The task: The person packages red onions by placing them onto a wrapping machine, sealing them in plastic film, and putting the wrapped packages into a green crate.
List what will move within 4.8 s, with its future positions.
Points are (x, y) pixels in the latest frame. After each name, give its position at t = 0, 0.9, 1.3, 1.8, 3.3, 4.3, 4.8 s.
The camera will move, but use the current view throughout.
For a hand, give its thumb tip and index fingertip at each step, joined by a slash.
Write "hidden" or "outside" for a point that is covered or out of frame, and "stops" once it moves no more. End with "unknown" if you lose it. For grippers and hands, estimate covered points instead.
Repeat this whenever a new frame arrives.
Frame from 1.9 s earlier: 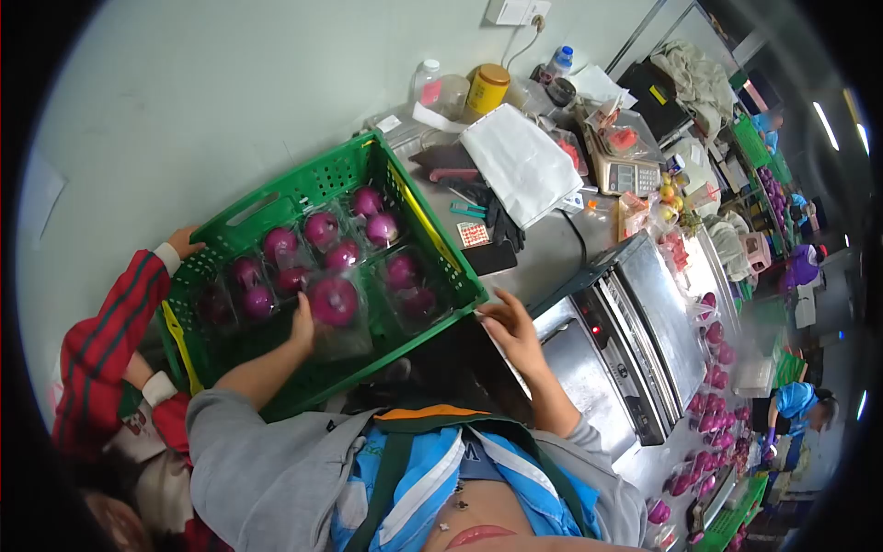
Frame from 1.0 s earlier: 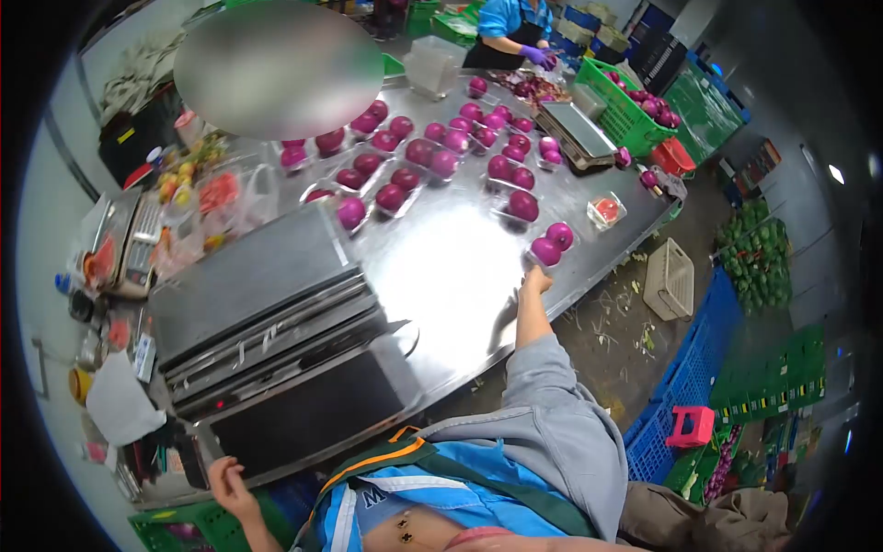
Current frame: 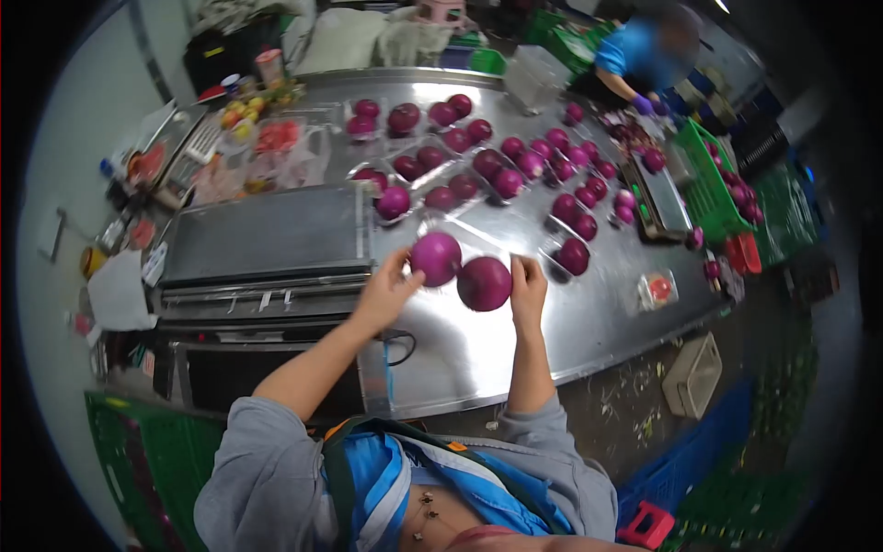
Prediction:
clear tray of red onions: (459, 272) (190, 249) (190, 249) (192, 247) (238, 432) (136, 499) (191, 498)
clear plastic wrapping film: (262, 298) (235, 297) (196, 278) (247, 268) (259, 301) stops
left hand: (417, 276)/(408, 255) (154, 300)/(163, 297) (101, 263)/(105, 260) (187, 235)/(197, 225) (223, 433)/(231, 433) (130, 511)/(135, 493) (179, 508)/(195, 503)
right hand: (511, 262)/(507, 263) (283, 300)/(262, 289) (239, 251)/(240, 254) (244, 216)/(249, 215) (267, 425)/(268, 422) (143, 494)/(127, 467) (192, 453)/(191, 442)

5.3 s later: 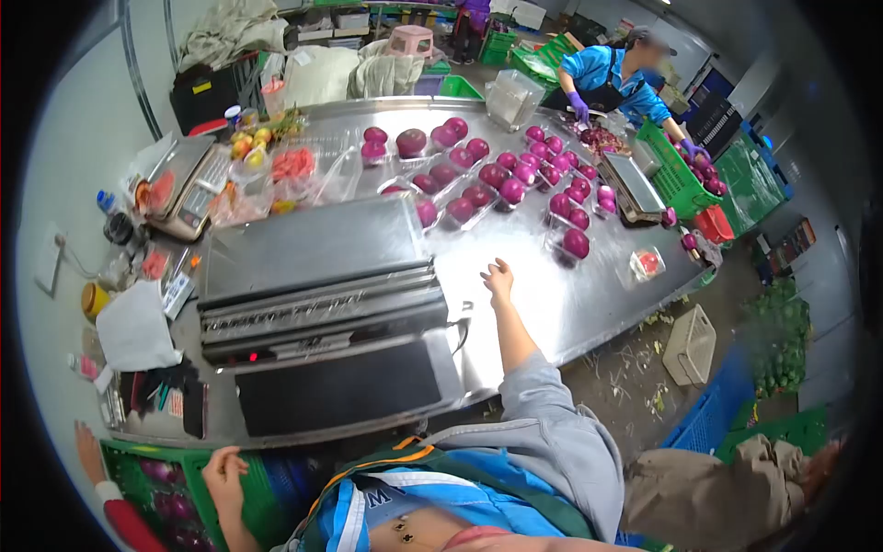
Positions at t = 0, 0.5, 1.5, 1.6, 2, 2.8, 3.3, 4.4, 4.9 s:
clear tray of red onions: (469, 203) (462, 233) (346, 250) (315, 255) (270, 250) (270, 250) (268, 269) (345, 438) (343, 481)
clear plastic wrapping film: (315, 306) (315, 306) (315, 306) (315, 306) (291, 309) (281, 224) (289, 294) (309, 311) (309, 311)
left hand: (228, 456)/(235, 455) (462, 331)/(466, 328) (311, 241)/(294, 230) (273, 249)/(260, 241) (197, 317)/(202, 308) (212, 186)/(221, 186) (214, 254)/(229, 248) (315, 449)/(320, 446) (330, 490)/(337, 471)
right hand: (488, 264)/(494, 258) (492, 253)/(500, 242) (392, 203)/(386, 209) (351, 211)/(350, 219) (343, 274)/(341, 270) (309, 163)/(306, 168) (305, 227)/(301, 238) (374, 428)/(372, 439) (350, 451)/(333, 435)

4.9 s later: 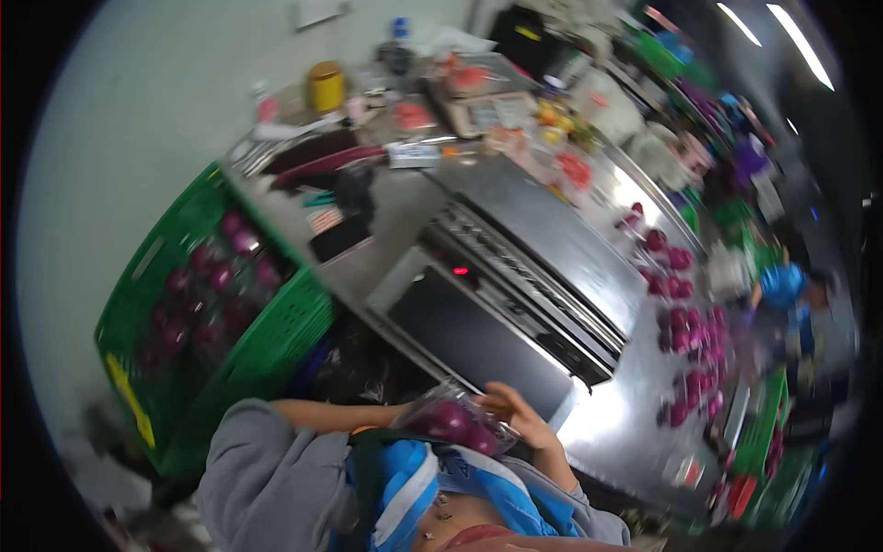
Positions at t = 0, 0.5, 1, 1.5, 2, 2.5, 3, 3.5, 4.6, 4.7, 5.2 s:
clear tray of red onions: (455, 425) (184, 341) (210, 384) hidden hidden hidden hidden hidden hidden hidden hidden
clear tray of red onions: (680, 328) (680, 328) (680, 328) (680, 328) (682, 329) (641, 411) (686, 356) (579, 232) (577, 218) stops
clear plastic wrapping film: (521, 283) (521, 283) (521, 283) (521, 283) (521, 283) (521, 283) (521, 283) (521, 283) (593, 210) (572, 211) (537, 262)
left hand: (450, 425)/(468, 417) (145, 335)/(172, 321) (181, 370)/(195, 378) (358, 327)/(365, 321) (559, 360)/(563, 359) (626, 393)/(617, 373) (653, 344)/(647, 324) (520, 214)/(519, 207) (553, 105)/(562, 115) (560, 125)/(564, 134) (543, 192)/(549, 196)
right hand: (502, 414)/(490, 389) (238, 407)/(221, 338) (325, 353)/(325, 338) (656, 375)/(659, 373) (672, 348)/(674, 347) (631, 433)/(636, 430) (675, 394)/(686, 374) (591, 283)/(594, 265) (702, 248)/(694, 240) (658, 208)/(651, 203) (609, 243)/(591, 238)

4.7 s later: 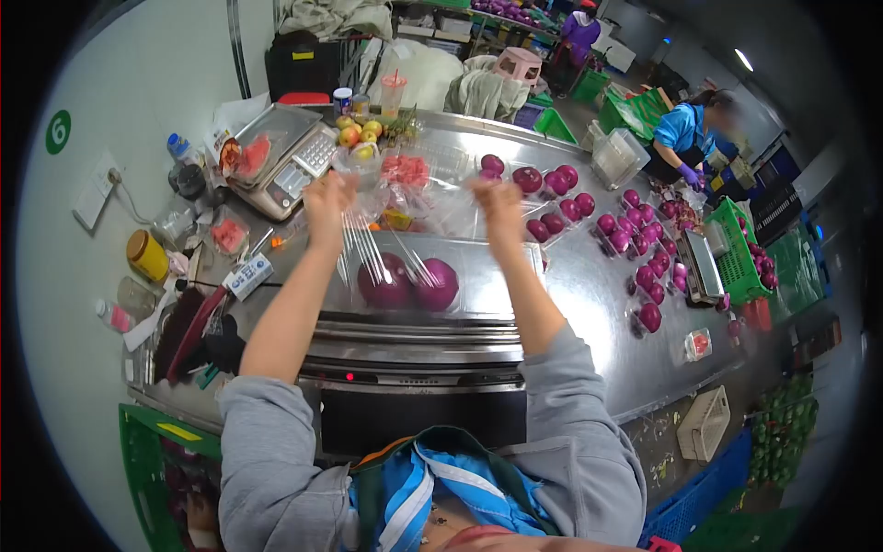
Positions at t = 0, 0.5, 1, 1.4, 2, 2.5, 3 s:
clear tray of red onions: (408, 283) (410, 289) (405, 419) (408, 448) (428, 505) outside outside
clear plastic wrapping film: (411, 248) (412, 317) (412, 346) stops
left hand: (333, 184)/(344, 188) (361, 269)/(375, 259) (348, 406)/(358, 425) (310, 433)/(319, 453) (419, 500)/(430, 494) (307, 550)/(316, 523) unknown
right hand: (498, 195)/(487, 192) (465, 266)/(446, 265) (458, 394)/(444, 408) (505, 437)/(501, 451) (459, 465)/(448, 463) (379, 542)/(355, 497) outside

